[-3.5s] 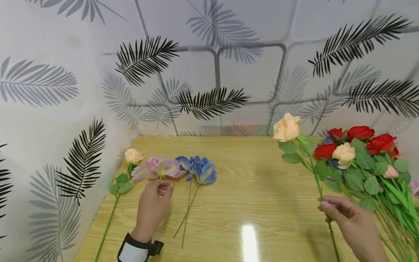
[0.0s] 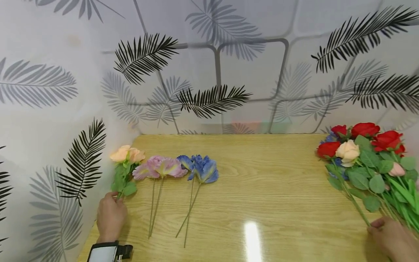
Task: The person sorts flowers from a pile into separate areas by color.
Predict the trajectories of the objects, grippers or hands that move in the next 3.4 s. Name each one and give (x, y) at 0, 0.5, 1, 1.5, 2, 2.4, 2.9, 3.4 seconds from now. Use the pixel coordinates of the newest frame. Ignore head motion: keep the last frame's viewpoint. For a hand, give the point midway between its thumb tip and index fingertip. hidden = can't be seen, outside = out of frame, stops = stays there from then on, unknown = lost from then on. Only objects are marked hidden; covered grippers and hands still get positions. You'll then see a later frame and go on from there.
peach rose: (122, 154) (124, 156) (129, 158) (134, 159) stops
red rose: (329, 150) (329, 144) (329, 139) (329, 133) (317, 118) (307, 109) (267, 106) (231, 117)
left hand: (127, 191) (126, 194) (129, 195) (133, 196) (132, 186) (156, 173) (214, 182) (252, 197)

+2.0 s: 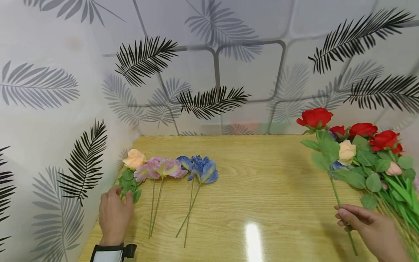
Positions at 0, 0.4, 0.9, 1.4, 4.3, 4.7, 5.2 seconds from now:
red rose: (315, 119) (304, 109) (265, 107) (230, 118) (233, 159) stops
peach rose: (346, 151) (346, 151) (346, 151) (346, 151) hidden (339, 135) (325, 121)
left hand: (133, 186) (156, 174) (213, 182) (251, 196) (230, 204) (230, 204) (228, 197)
right hand: (329, 200) (307, 201) (275, 207) (255, 216) unknown

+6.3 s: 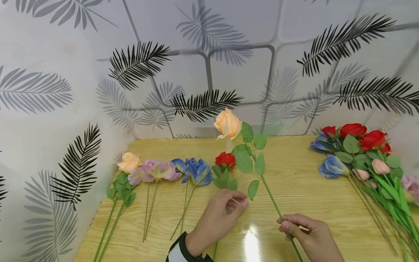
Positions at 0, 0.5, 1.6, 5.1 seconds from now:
peach rose: (228, 124) (212, 127) (253, 112) (131, 154)
left hand: (245, 196) (249, 199) (217, 187) (114, 195)
right hand: (276, 213) (253, 219) (272, 215) unknown

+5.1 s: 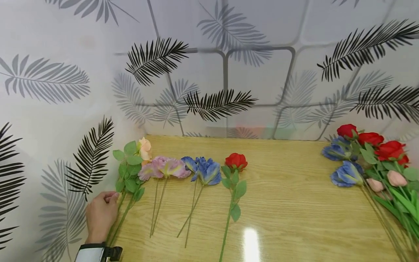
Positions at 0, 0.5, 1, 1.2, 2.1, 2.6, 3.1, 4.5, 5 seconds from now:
small dark red rose: hidden hidden (328, 97) (316, 92) (241, 103) (235, 110) (238, 110) (246, 134) (251, 144)
left hand: (124, 189) (128, 194) (129, 191) (129, 185) (219, 178) (251, 182) (257, 189) (238, 198) (239, 205)

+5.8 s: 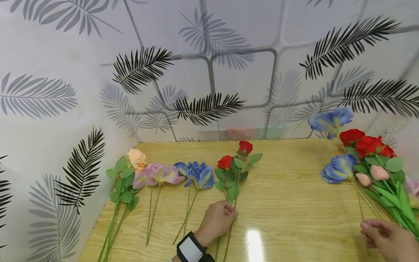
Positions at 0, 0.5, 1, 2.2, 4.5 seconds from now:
blue flower: (331, 122) (320, 117) (279, 116) (203, 136) (198, 154)
left hand: (236, 207) (236, 206) (240, 200) (241, 194) (196, 196)
right hand: (352, 216) (335, 214) (307, 216) (256, 235) unknown

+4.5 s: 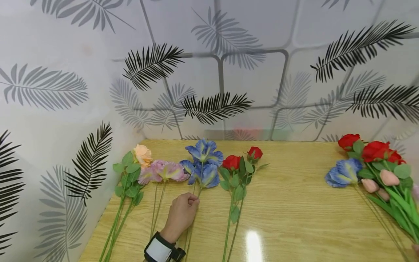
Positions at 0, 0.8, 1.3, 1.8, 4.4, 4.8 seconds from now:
large red rose: hidden hidden (319, 92) (270, 99) (241, 146) (241, 148)
left hand: (201, 194) (201, 194) (206, 189) (231, 191) (234, 202) (234, 204)

